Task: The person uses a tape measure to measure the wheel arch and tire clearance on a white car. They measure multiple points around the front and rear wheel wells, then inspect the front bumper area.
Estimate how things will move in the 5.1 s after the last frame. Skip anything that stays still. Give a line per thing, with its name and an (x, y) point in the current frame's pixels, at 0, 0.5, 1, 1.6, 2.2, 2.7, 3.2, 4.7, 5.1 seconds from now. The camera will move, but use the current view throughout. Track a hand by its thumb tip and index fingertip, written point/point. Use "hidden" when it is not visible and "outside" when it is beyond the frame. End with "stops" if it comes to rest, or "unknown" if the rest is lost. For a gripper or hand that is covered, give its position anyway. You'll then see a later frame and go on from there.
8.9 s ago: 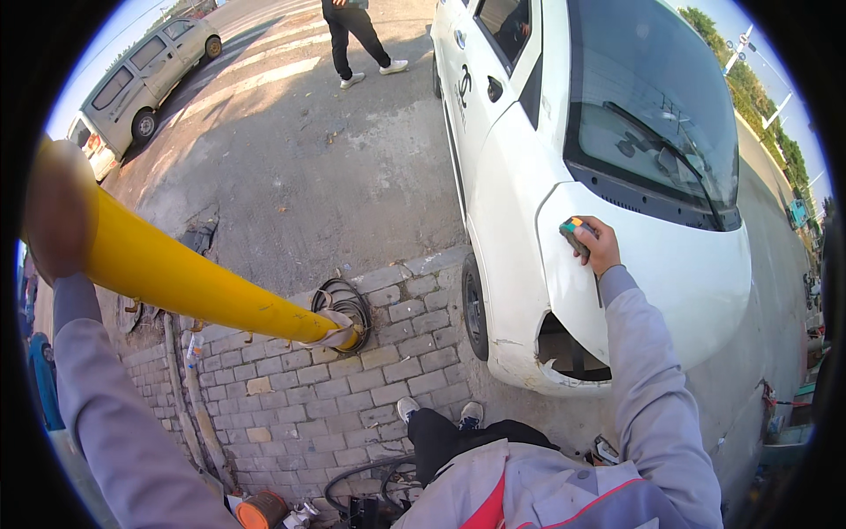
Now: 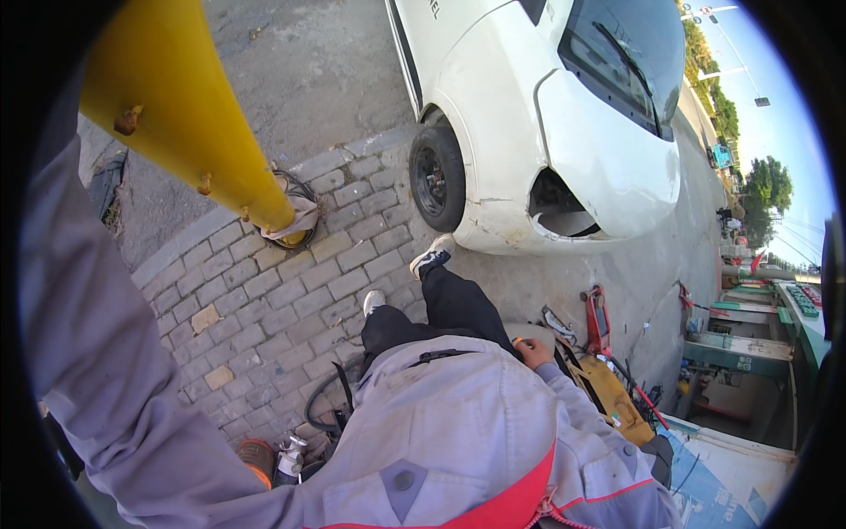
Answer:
tape measure with black, orange and green case: (522, 345) (512, 325) (488, 307) (453, 273) (421, 224) (428, 248) (450, 278) (437, 255) (435, 256)
right hand: (512, 343)/(522, 340) (502, 330)/(515, 323) (481, 306)/(486, 304) (450, 270)/(451, 270) (415, 224)/(430, 214) (423, 247)/(432, 235) (450, 282)/(452, 286) (440, 250)/(439, 255) (438, 249)/(436, 256)

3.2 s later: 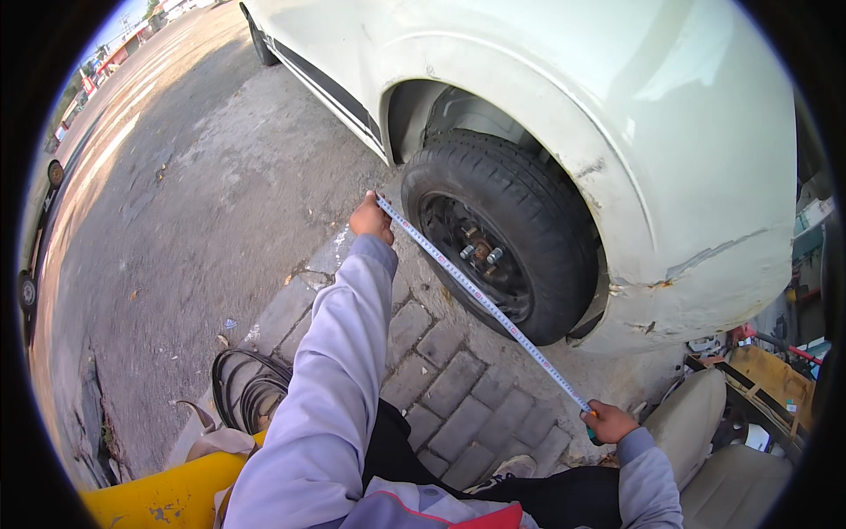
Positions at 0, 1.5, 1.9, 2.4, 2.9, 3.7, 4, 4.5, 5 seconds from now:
tape measure with black, orange and green case: (594, 426) (552, 399) (552, 409) (551, 409) (550, 407) (564, 401) (564, 408) (559, 412) (566, 404)
left hand: (368, 191)/(377, 194) (393, 187)/(397, 190) (402, 183)/(405, 188) (400, 176)/(405, 180) (399, 171)/(404, 175) (393, 169)/(396, 170) (399, 170)/(401, 173) (399, 169)/(400, 172) (390, 167)/(395, 168)
right hand: (584, 417)/(588, 416) (550, 379)/(551, 387) (549, 387)/(549, 396) (546, 385)/(547, 394) (546, 385)/(546, 394) (562, 379)/(564, 387) (559, 386)/(561, 395) (554, 391)/(554, 397) (561, 379)/(561, 388)

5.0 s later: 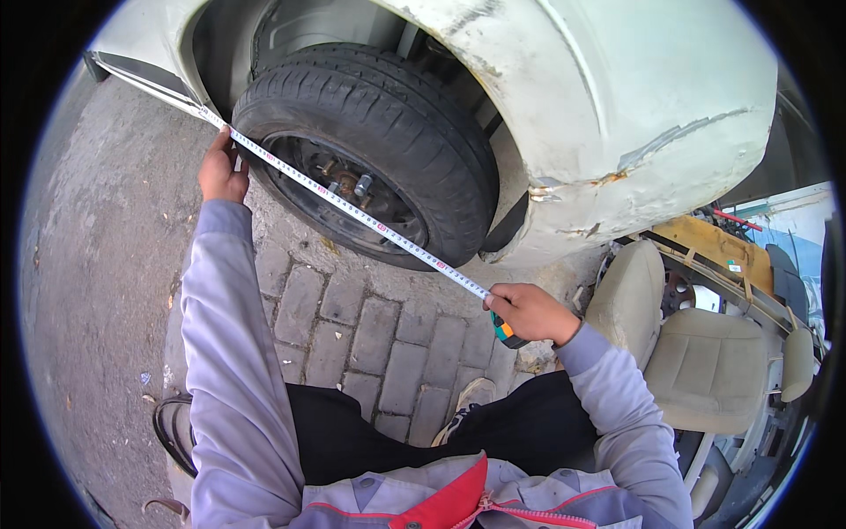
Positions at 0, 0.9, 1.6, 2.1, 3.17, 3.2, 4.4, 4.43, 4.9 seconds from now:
tape measure with black, orange and green case: (505, 328) (509, 319) (516, 314) (509, 317) (504, 315) (505, 315) (458, 343) (460, 344) (494, 362)
left hand: (223, 129)/(229, 128) (221, 129)/(228, 128) (221, 130)/(228, 130) (213, 132)/(220, 132) (213, 132)/(220, 134) (213, 132)/(220, 134) (409, 303)/(417, 300) (414, 308)/(421, 305) (457, 305)/(450, 291)
right hand: (489, 301)/(491, 309) (495, 293)/(501, 300) (501, 288)/(505, 297) (496, 287)/(501, 297) (496, 288)/(497, 297) (496, 288)/(498, 297) (446, 322)/(430, 310) (450, 323)/(432, 311) (476, 349)/(478, 331)

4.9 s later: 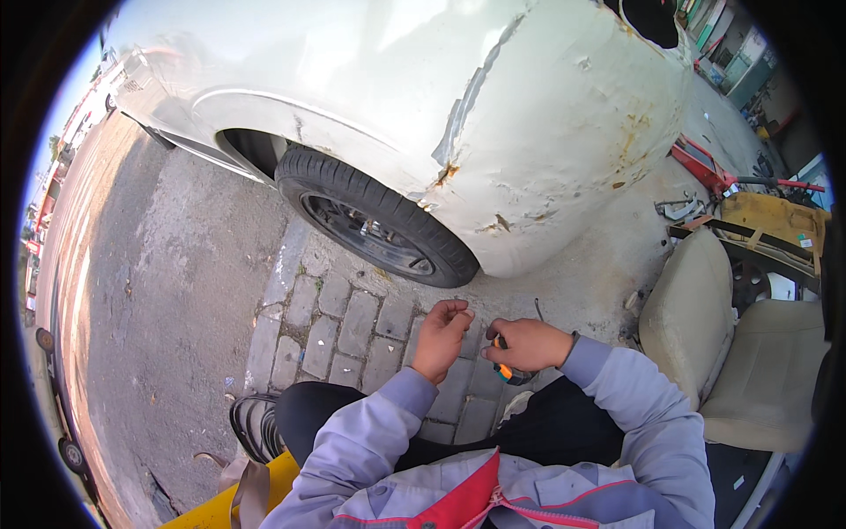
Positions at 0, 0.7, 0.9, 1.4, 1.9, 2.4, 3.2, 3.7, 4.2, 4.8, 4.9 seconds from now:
tape measure with black, orange and green case: (509, 369) (506, 368) (507, 363) (521, 324) (536, 316) (544, 285) (520, 288) (513, 291) (521, 348) (526, 354) (527, 354)
left hand: (468, 314)/(466, 303) (501, 308)/(490, 274) (497, 308)/(491, 273) (497, 308)/(489, 268) (498, 301)/(487, 267) (492, 297)/(486, 271) (484, 294)/(480, 276) (483, 297)/(481, 269) (489, 303)/(487, 275) (496, 308)/(490, 267) (496, 308)/(490, 268)
right hand: (486, 355)/(497, 340) (490, 356)/(507, 348) (490, 354)/(504, 341) (507, 313)/(520, 299) (523, 291)/(520, 289) (552, 261)/(542, 263) (530, 265)/(516, 262) (524, 267)/(511, 266) (497, 342)/(498, 328) (500, 350)/(505, 334) (502, 350)/(506, 334)

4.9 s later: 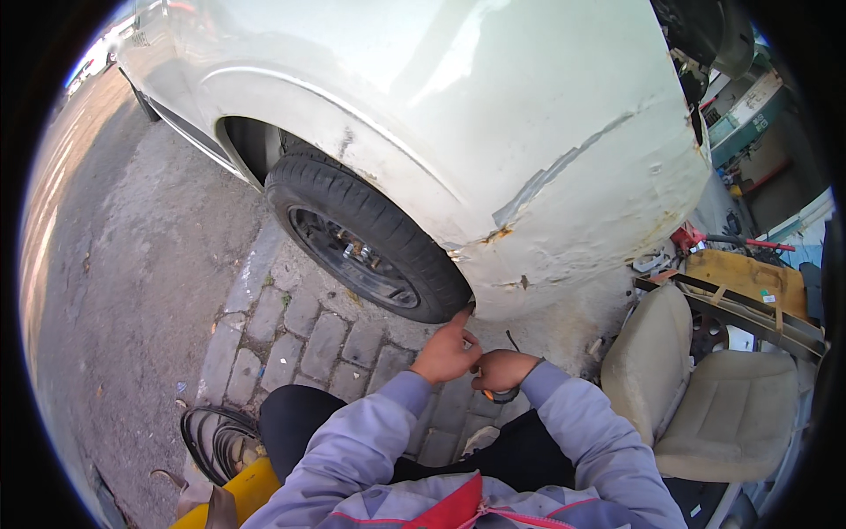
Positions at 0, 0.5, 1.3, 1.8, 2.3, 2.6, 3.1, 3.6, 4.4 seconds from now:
tape measure with black, orange and green case: (497, 393) (497, 394) (497, 394) (495, 395) (484, 390) (482, 386) (498, 363) (504, 323) (502, 308)
left hand: (475, 348)/(472, 308) (483, 351)/(474, 302) (484, 354)/(473, 302) (481, 355)/(471, 303) (469, 345)/(469, 306) (462, 335)/(460, 308) (462, 328)/(448, 316) (345, 254)/(344, 242) unknown
right hand: (474, 388)/(476, 372) (474, 388)/(480, 376) (472, 386)/(483, 381) (473, 388)/(479, 378) (465, 383)/(475, 375) (464, 379)/(474, 372) (487, 351)/(492, 349) (503, 303)/(495, 303) (511, 287)/(498, 284)

